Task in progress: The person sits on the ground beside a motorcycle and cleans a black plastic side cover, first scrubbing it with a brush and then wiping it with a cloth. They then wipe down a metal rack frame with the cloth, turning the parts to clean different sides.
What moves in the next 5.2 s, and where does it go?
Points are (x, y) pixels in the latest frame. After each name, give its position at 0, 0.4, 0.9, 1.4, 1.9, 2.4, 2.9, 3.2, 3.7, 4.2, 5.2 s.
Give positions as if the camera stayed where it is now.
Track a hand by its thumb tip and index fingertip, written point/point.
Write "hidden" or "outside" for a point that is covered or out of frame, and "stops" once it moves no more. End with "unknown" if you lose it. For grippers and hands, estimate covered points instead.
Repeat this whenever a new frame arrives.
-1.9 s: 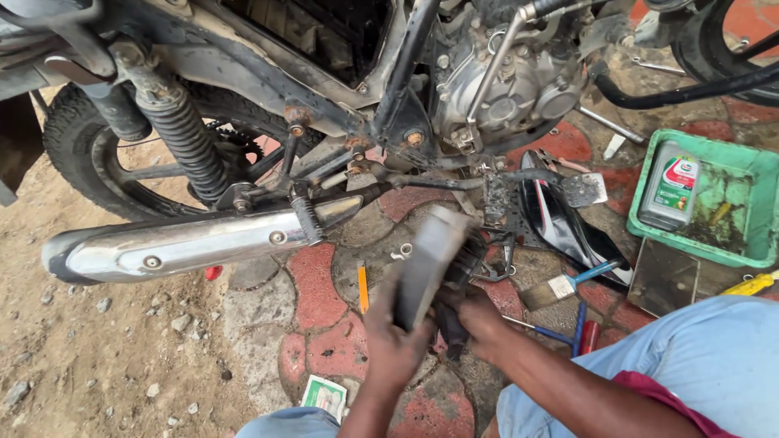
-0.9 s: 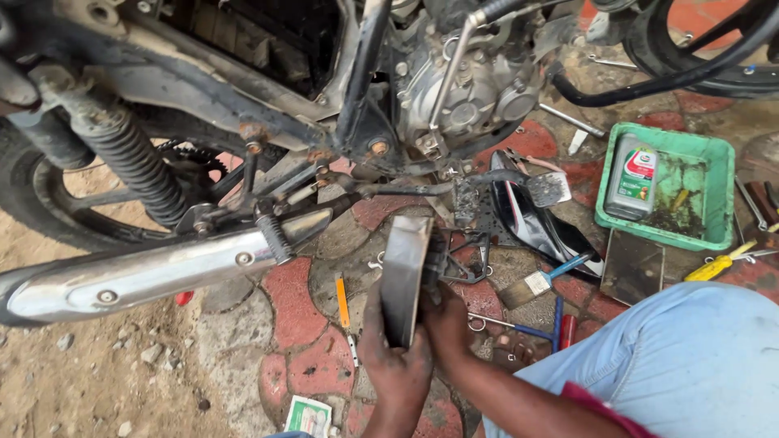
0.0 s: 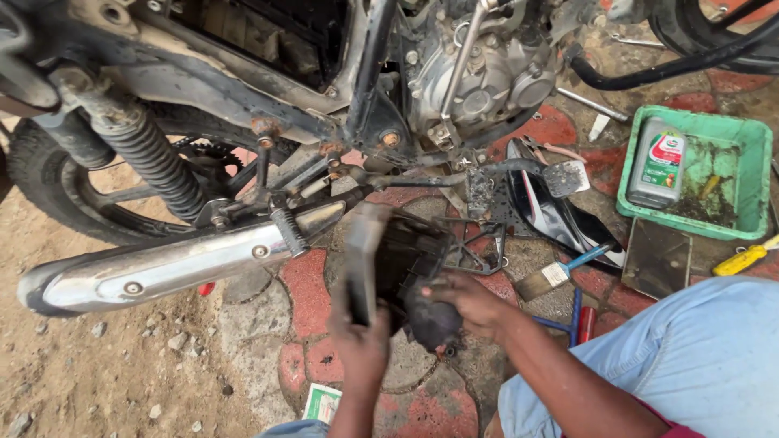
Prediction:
black plastic side cover: (392, 262) (412, 272) (379, 262) (405, 263) (390, 265) (408, 265) (385, 260) (399, 260) (354, 261) (312, 268) (357, 279)
dark cleaning cloth: (432, 318) (431, 338) (412, 324) (409, 339) (399, 344) (411, 344) (387, 360) (401, 358) (386, 357) (318, 340) (366, 330)
left hand: (386, 315)/(355, 272) (404, 321)/(383, 275) (364, 308)/(330, 273) (388, 314)/(361, 269) (363, 314)/(341, 271) (389, 319)/(380, 270) (362, 297)/(333, 268) (387, 294)/(359, 268) (327, 292)/(310, 265) (275, 306)/(290, 285) (313, 290)/(324, 277)
right hand: (425, 295)/(418, 284) (412, 300)/(406, 299) (410, 299)/(414, 310) (407, 293)/(395, 295) (401, 320)/(395, 311) (403, 299)/(392, 301) (373, 317)/(365, 331) (400, 300)/(386, 302) (374, 340)/(369, 336) (324, 396)/(315, 310) (390, 368)/(349, 334)

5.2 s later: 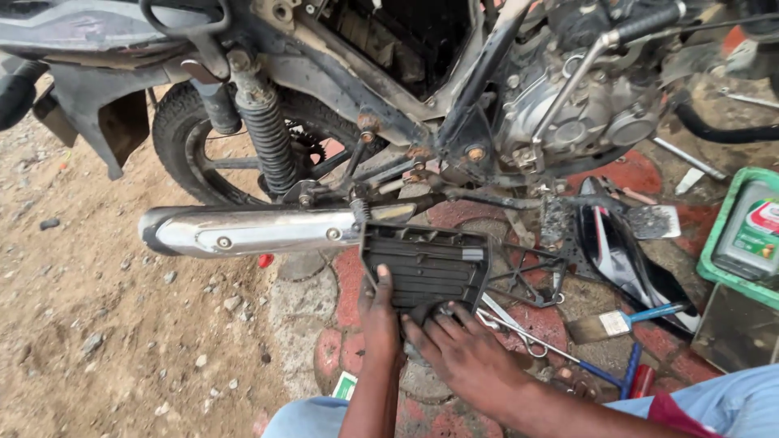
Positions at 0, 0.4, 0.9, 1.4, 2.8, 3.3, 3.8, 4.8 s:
black plastic side cover: (425, 270) (453, 292) (412, 279) (396, 321) (427, 309) (419, 305) (404, 299) (346, 268)
dark cleaning cloth: (426, 319) (530, 332) (462, 194) (401, 288) hidden hidden (452, 266) (404, 265)
left hand: (384, 270)/(392, 261) (380, 267)/(384, 256) (356, 258)/(375, 248) (347, 264)/(383, 258) (374, 262)/(402, 252) (359, 264)/(390, 260) (347, 259)/(377, 253) (290, 292)/(306, 260)
right hand: (441, 361)/(411, 318) (522, 268)/(490, 257) (473, 184)/(456, 151) (399, 294)/(383, 266) (418, 236)/(419, 221) (442, 244)/(451, 231) (444, 257)/(444, 236) (410, 245)/(406, 228)

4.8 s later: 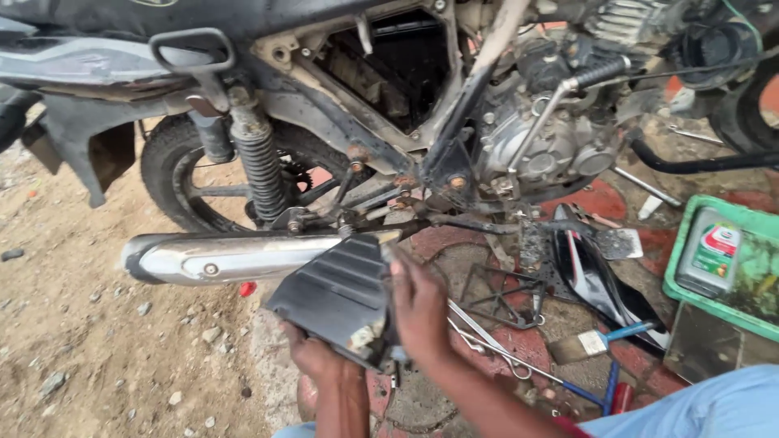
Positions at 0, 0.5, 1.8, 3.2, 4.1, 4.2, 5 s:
black plastic side cover: (335, 298) (335, 300) (371, 312) (408, 323) (442, 362) (432, 361) (463, 350)
dark cleaning cloth: (392, 292) (394, 277) (441, 303) (476, 301) (438, 297) (413, 291) (465, 283)
left hand: (279, 326)/(294, 292) (283, 320)/(304, 291) (318, 308)/(338, 298) (358, 286)/(390, 278) (409, 288)/(444, 296) (415, 293)/(430, 289) (492, 364)/(451, 294)
right hand: (397, 272)/(392, 256) (399, 255)/(401, 239) (437, 277)/(432, 282) (475, 313)/(468, 293) (429, 315)/(421, 285) (417, 311)/(410, 278) (452, 292)/(461, 268)

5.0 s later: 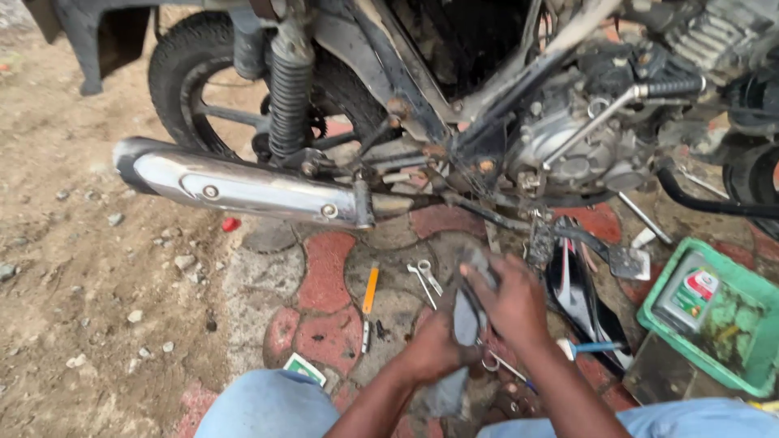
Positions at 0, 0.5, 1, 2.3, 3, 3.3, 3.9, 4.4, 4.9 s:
black plastic side cover: (460, 335) (448, 332) (425, 311) (395, 304) (456, 311) (477, 305) (492, 304) (482, 329) (489, 317)
dark cleaning cloth: (477, 270) (474, 261) (468, 216) (426, 363) (500, 309) (498, 311) (485, 328) (513, 317) (537, 298)
left hand: (490, 352)/(457, 279) (475, 349)/(455, 292) (449, 326)/(429, 271) (366, 250)/(389, 266) (463, 343)/(450, 287) (475, 346)/(476, 293) (476, 350)/(469, 317) (475, 360)/(475, 325) (478, 353)/(476, 319)
right hand: (463, 276)/(475, 255) (469, 277)/(474, 264) (465, 230)/(470, 219) (427, 368)/(425, 345) (507, 319)/(507, 300) (492, 302)/(498, 296) (480, 316)/(480, 309) (510, 300)/(515, 305) (520, 291)/(526, 293)

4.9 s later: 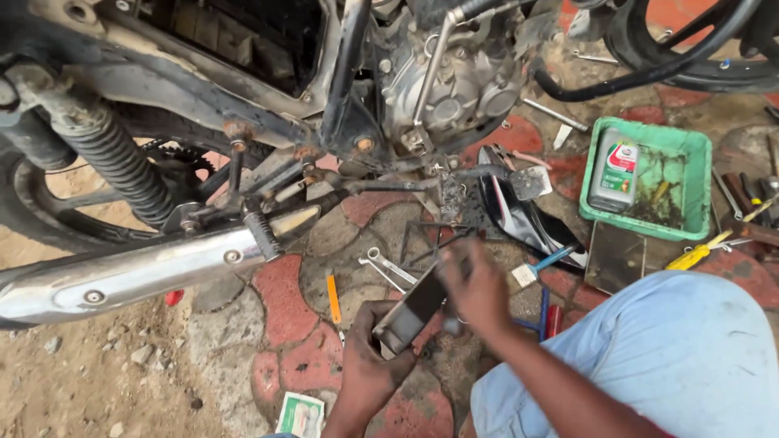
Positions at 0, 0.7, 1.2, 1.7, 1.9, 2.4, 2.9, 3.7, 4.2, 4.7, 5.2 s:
black plastic side cover: (414, 309) (328, 359) (324, 338) (396, 296) (392, 307) (399, 311) (289, 314) (307, 377) (411, 293) (557, 243) (431, 253)
dark cleaning cloth: (458, 265) (399, 334) (375, 327) (483, 276) (464, 255) (373, 353) (462, 320) (417, 360) (455, 351) (525, 266) (456, 309)
left hand: (414, 351)/(402, 316) (399, 347)/(381, 304) (388, 336)/(371, 302) (347, 348)/(333, 299) (330, 344)/(325, 298) (337, 308)/(351, 300) (208, 313)/(228, 290) (297, 288)/(298, 276) (345, 302)/(315, 273) (365, 325)/(354, 290) (353, 322)/(339, 293)
right hand: (438, 267)/(447, 264) (400, 344)/(397, 325) (390, 323)/(387, 304) (493, 239)/(491, 236) (485, 247)/(459, 233) (388, 387)/(364, 366) (443, 288)/(441, 279) (385, 339)/(392, 321) (450, 307)/(453, 304) (565, 260)/(546, 254) (478, 271)/(461, 280)

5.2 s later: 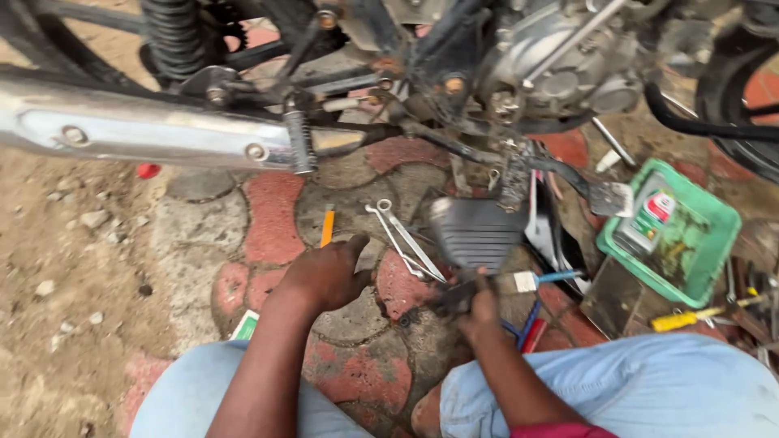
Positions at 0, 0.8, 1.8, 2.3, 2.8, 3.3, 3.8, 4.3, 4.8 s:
black plastic side cover: (478, 234) (272, 243) stops
dark cleaning cloth: (450, 298) (338, 294) (429, 220) (477, 218) (507, 237) (546, 230) (506, 249) (489, 249) (493, 241)
left hand: (371, 276)/(360, 240) (415, 280)/(418, 257) (544, 380)/(513, 352) unknown
right hand: (486, 268)/(465, 272) (318, 254)/(337, 246) (439, 175)/(433, 176) (419, 209)/(422, 203) (493, 207)/(490, 216) (555, 200)/(550, 206) (503, 217)/(504, 223) (491, 226)/(492, 226) (484, 243)/(487, 240)

